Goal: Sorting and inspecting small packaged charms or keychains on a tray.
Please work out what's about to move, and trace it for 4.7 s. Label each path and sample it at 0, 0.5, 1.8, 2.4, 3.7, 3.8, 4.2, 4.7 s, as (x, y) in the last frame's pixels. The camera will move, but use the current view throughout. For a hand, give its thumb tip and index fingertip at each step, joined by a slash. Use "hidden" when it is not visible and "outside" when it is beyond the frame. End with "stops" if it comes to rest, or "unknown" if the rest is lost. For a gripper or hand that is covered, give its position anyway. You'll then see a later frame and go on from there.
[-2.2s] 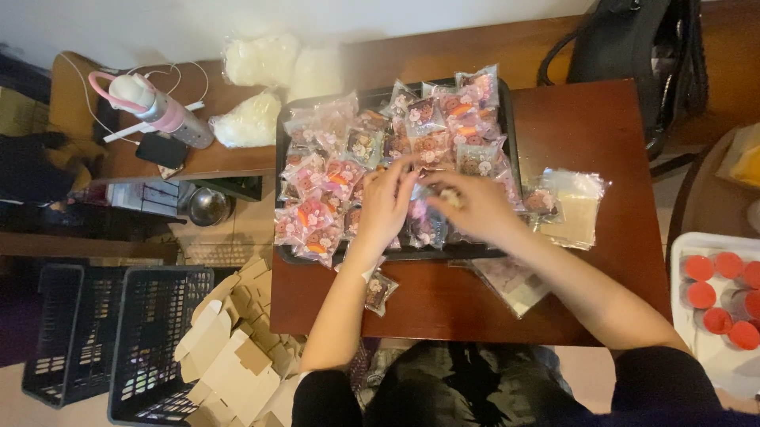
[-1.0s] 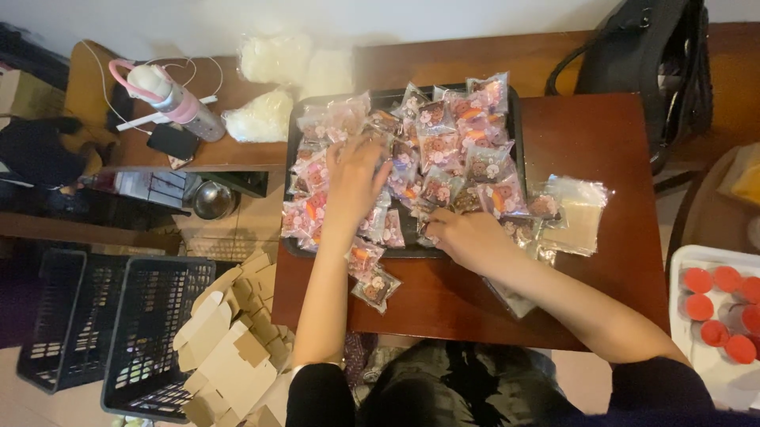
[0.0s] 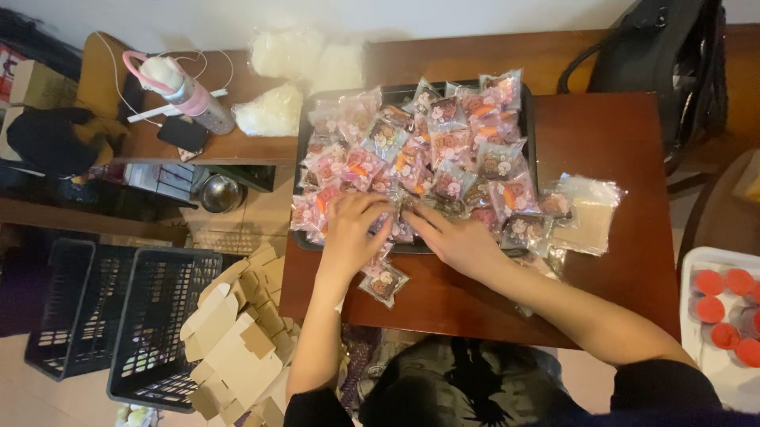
clear packet with blue-green charm: (385, 139) (385, 139) (409, 128) (445, 94) (460, 143) stops
left hand: (390, 218)/(389, 208) (393, 235)/(393, 202) (403, 187)/(408, 176) (399, 185)/(410, 177) (410, 165)/(412, 148) (408, 161)/(407, 138) (405, 141)/(412, 105) (389, 142)/(393, 115)
right hand: (427, 235)/(411, 214) (426, 232)/(413, 216) (426, 164)/(431, 161) (435, 116)/(450, 78) (460, 162)/(463, 123) stops

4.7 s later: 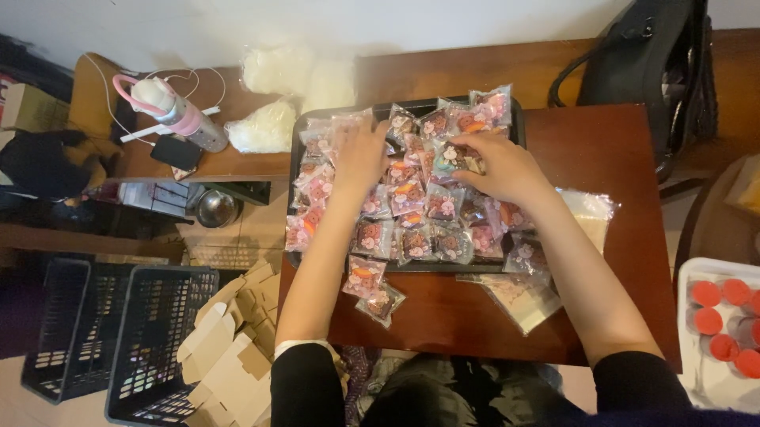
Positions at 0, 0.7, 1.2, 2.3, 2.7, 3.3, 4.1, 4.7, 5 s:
clear packet with blue-green charm: (455, 158) (455, 159) (455, 159) (456, 159) (434, 160) (400, 159) stops
pink packet with orange and purple charm: hidden hidden hidden hidden hidden (371, 191) (357, 188) (355, 194) (353, 196)
pink packet with yellow-green charm: hidden hidden hidden hidden hidden hidden hidden (390, 118) (375, 128)
left hand: (384, 156)/(386, 129) (422, 159)/(419, 145) (394, 147)/(388, 133) (405, 159)/(414, 135) (393, 141)/(395, 128) (365, 182)/(355, 160) (354, 187)/(345, 173) (367, 204)/(350, 174) (367, 204)/(350, 177)
right hand: (455, 177)/(455, 142) (454, 177)/(455, 142) (456, 177)/(455, 141) (456, 176)/(456, 140) (433, 182)/(431, 145) (423, 160)/(421, 140) (367, 169)/(369, 159) (393, 98)/(405, 96) (372, 122)/(376, 117)

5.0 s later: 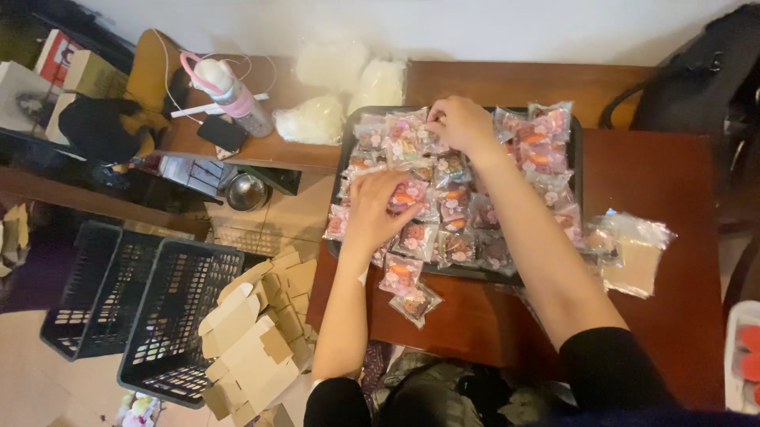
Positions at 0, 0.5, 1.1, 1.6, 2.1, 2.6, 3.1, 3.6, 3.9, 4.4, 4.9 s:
pink packet with orange and purple charm: (407, 196) (410, 195) (410, 196) (410, 196) (408, 185) (424, 171) stops
left hand: (421, 206)/(408, 177) (423, 205)/(409, 176) (426, 213)/(409, 179) (426, 213)/(410, 179) (427, 203)/(405, 166) (442, 193)/(419, 163) (405, 186)/(406, 170) (391, 197)/(379, 171) (390, 198)/(386, 175) (369, 182)/(357, 168) (368, 187)/(360, 171)
right hand: (428, 126)/(433, 121) (430, 124)/(432, 115) (431, 128)/(438, 115) (423, 146)/(425, 127) (424, 161)/(431, 146) (457, 163)/(459, 144) (429, 211)/(427, 199) (417, 213)/(420, 194) (420, 243)/(421, 220) (402, 141)/(400, 125) (391, 139)/(390, 122)

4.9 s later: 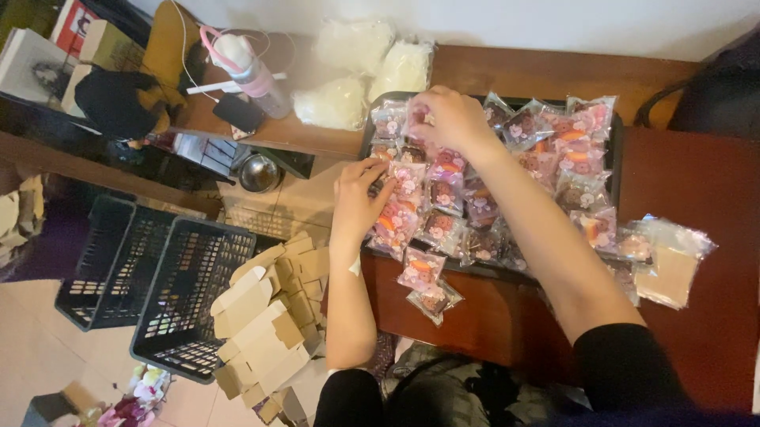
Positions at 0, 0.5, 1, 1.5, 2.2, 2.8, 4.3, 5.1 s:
pink flower-print packet: hidden hidden (428, 148) (437, 165) (430, 153) (435, 163) (419, 181) (419, 182)
left hand: (393, 183)/(384, 166) (392, 203)/(375, 177) (399, 215)/(398, 196) (406, 203)/(395, 189) (409, 221)/(400, 209) (411, 203)/(408, 203) (373, 175)/(369, 180) (395, 195)/(394, 193)
right hand: (417, 133)/(417, 115) (402, 185)/(407, 164) (434, 155)/(438, 141) (428, 165)/(431, 159) (428, 168)/(426, 164) (425, 170)/(423, 165) (424, 196)/(406, 175) (419, 242)/(422, 231)

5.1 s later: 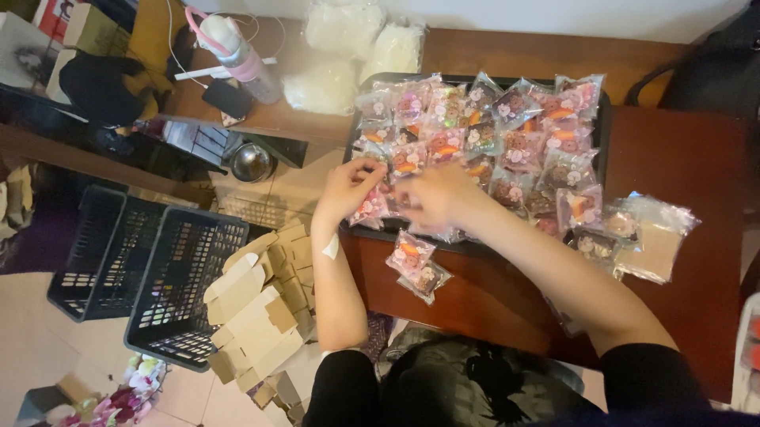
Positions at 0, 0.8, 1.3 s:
pink packet with orange charm: (411, 253) (405, 199) (412, 116)
pink packet with red-orange charm: (369, 190) (370, 157) (355, 143)
left hand: (383, 171)/(382, 170) (367, 151)/(364, 136) (355, 140)/(330, 126)
right hand: (407, 218)/(411, 207) (414, 204)/(421, 195) (413, 120)/(428, 114)

